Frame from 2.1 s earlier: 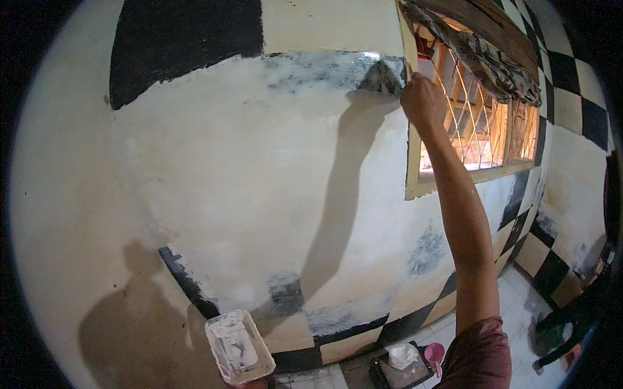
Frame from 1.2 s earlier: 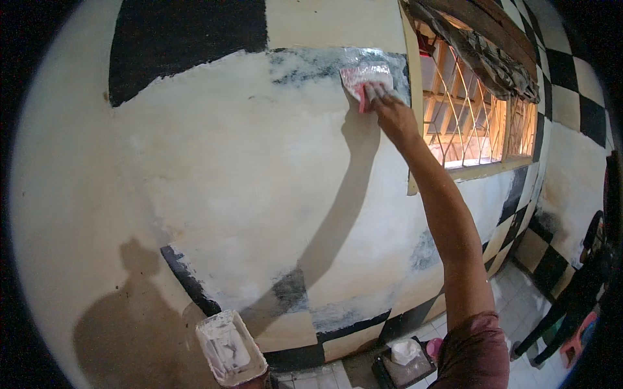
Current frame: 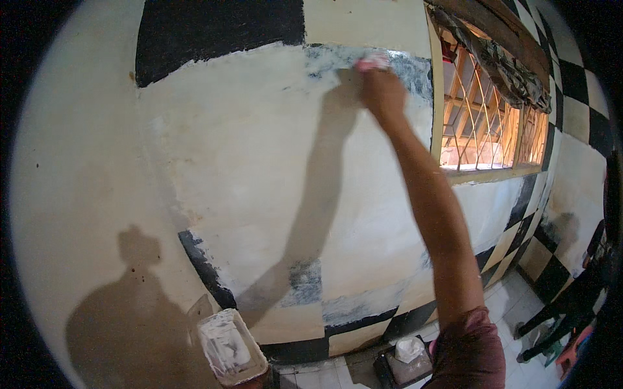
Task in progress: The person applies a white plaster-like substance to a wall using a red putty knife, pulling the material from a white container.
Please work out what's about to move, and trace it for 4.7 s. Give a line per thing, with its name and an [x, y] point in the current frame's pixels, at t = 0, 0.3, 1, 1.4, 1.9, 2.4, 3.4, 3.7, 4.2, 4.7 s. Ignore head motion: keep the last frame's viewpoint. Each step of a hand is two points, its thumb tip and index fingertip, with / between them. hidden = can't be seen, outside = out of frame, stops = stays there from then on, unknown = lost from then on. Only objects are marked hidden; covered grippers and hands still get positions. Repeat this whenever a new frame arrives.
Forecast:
red putty knife: [370, 65] [260, 92] [294, 90] [390, 78] [386, 111] [406, 120] [433, 105] [414, 80] [245, 102] [298, 120]
white rectangular plastic container: [232, 347] [229, 342] [228, 343] [247, 337] [267, 337] [292, 333] [275, 342] [265, 346] [265, 345] [253, 340]
left hand: [212, 347]/[228, 329] [205, 347]/[223, 327] [206, 349]/[223, 332] [222, 342]/[240, 324] [244, 343]/[265, 324] [265, 344]/[289, 323] [256, 353]/[280, 337] [247, 353]/[266, 338] [243, 358]/[258, 338] [230, 352]/[255, 333]
right hand: [361, 78]/[361, 73] [279, 112]/[281, 103] [298, 106]/[297, 99] [392, 102]/[393, 87] [397, 134]/[395, 115] [415, 140]/[415, 127] [426, 118]/[428, 107] [411, 92]/[410, 83] [258, 131]/[259, 120] [308, 152]/[299, 141]

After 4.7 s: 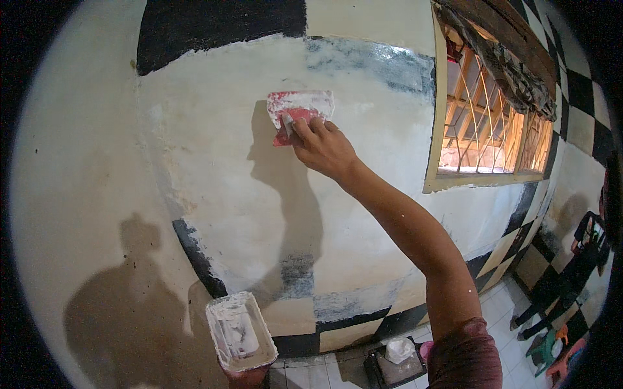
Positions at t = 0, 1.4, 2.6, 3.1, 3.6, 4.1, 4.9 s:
red putty knife: [297, 110] [212, 123] [370, 121] [431, 123] [261, 137] [363, 120] [345, 110]
white rectangular plastic container: [240, 332] [222, 330] hidden hidden hidden [232, 335] [221, 339]
left hand: [217, 342]/[243, 325] [199, 340]/[219, 324] unknown
right hand: [305, 143]/[297, 132] [212, 144]/[214, 137] [363, 152]/[365, 130] [429, 129]/[432, 127] [276, 165]/[276, 158] [365, 150]/[359, 126] [336, 132]/[338, 127]

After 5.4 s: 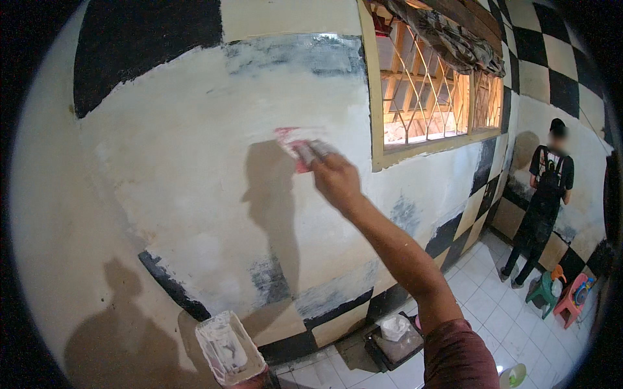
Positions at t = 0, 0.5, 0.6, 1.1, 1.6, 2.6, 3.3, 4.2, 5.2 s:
red putty knife: [300, 144] [341, 125] [337, 146] [338, 94] [277, 207] [381, 313] [396, 333] [424, 372] [458, 310]
white rectangular plastic container: [230, 349] [248, 340] [248, 339] [253, 349] [263, 348] [298, 345] [318, 353] [365, 384] [430, 312]
left hand: [208, 356]/[224, 336] [230, 347]/[243, 327] [233, 347]/[246, 327] [239, 358]/[250, 336] [243, 359]/[251, 339] [279, 352]/[288, 334] [298, 359]/[324, 343] outside/[357, 379] [418, 324]/[422, 310]
right hand: [315, 163]/[299, 145] [350, 146]/[337, 131] [351, 163]/[338, 149] [326, 111]/[329, 110] [300, 231]/[287, 215] [389, 312]/[387, 309] [404, 334]/[402, 330] [435, 371]/[432, 369] [466, 310]/[462, 309]

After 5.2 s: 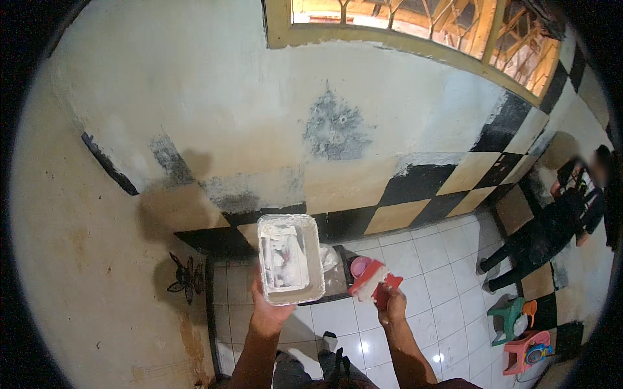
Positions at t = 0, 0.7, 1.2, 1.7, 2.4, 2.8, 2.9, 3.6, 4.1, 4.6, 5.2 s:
red putty knife: [375, 281] [315, 266] [314, 285] [315, 279] [328, 257] [330, 257] [332, 257] [326, 257] [328, 261] [323, 257] [330, 253]
white rectangular plastic container: [290, 260] [303, 270] [302, 289] [303, 287] [293, 289] [291, 292] [292, 292] [288, 286] [290, 277] [290, 275] [293, 269]
left hand: [260, 266]/[283, 252] [283, 272]/[293, 265] [287, 289]/[298, 282] [286, 288]/[296, 281] [278, 293]/[287, 285] [275, 296]/[284, 288] [275, 296]/[284, 288] [274, 289]/[283, 282] [275, 280]/[285, 272] [275, 277]/[286, 270] [279, 272]/[289, 265]
right hand: [385, 287]/[382, 283] [326, 268]/[325, 264] [327, 289]/[328, 287] [326, 277]/[326, 279] [330, 256]/[335, 256] [333, 249]/[337, 253] [335, 249]/[340, 254] [326, 256]/[331, 259] [330, 263]/[330, 262] [325, 259]/[329, 259] [336, 257]/[335, 257]

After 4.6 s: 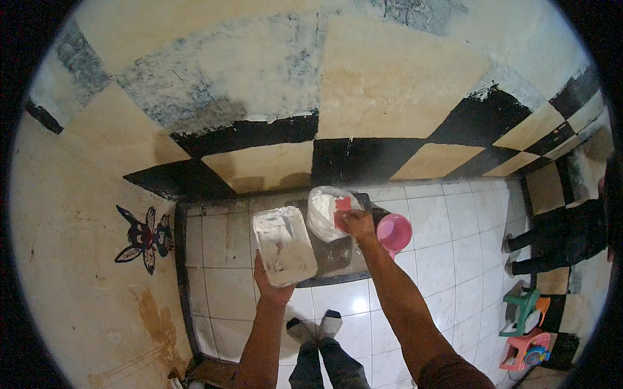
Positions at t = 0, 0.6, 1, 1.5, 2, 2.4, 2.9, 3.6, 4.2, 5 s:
red putty knife: [338, 212] [350, 207] [346, 205] [323, 222] [329, 224] [347, 216] [349, 199] [333, 228] [335, 221] [349, 219]
white rectangular plastic container: [284, 246] [291, 234] [293, 231] [301, 231] [299, 233] [292, 233] [291, 235] [308, 235] [309, 230] [320, 229]
pink water dipper: [394, 232] [394, 232] [394, 232] [394, 232] [394, 232] [394, 232] [394, 232] [394, 232] [386, 232] [406, 216]
left hand: [259, 251]/[277, 237] [266, 239]/[283, 226] [269, 237]/[286, 224] [279, 234]/[295, 222] [276, 240]/[291, 224] [269, 238]/[285, 225] [266, 241]/[282, 228] [283, 238]/[299, 226] [292, 238]/[305, 223] [295, 236]/[313, 222]
right hand: [341, 216]/[346, 216] [360, 215]/[358, 214] [360, 211]/[358, 213] [337, 229]/[339, 227] [341, 229]/[340, 227] [361, 218]/[356, 223] [357, 209]/[358, 211] [347, 232]/[345, 231] [381, 258]/[381, 261] [414, 284]/[411, 277]

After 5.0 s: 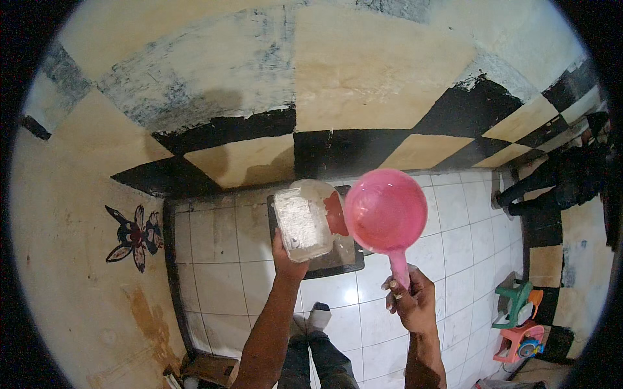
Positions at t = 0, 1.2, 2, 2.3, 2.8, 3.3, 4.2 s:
pink water dipper: [386, 211] [363, 210] [360, 211] [358, 211] [357, 213] [360, 213] [395, 217]
right hand: [395, 280]/[393, 273] [379, 283]/[379, 270] [380, 283]/[378, 279] [380, 284]/[378, 279] [379, 285]/[377, 280] [378, 286]/[379, 271] [389, 253]/[390, 254]

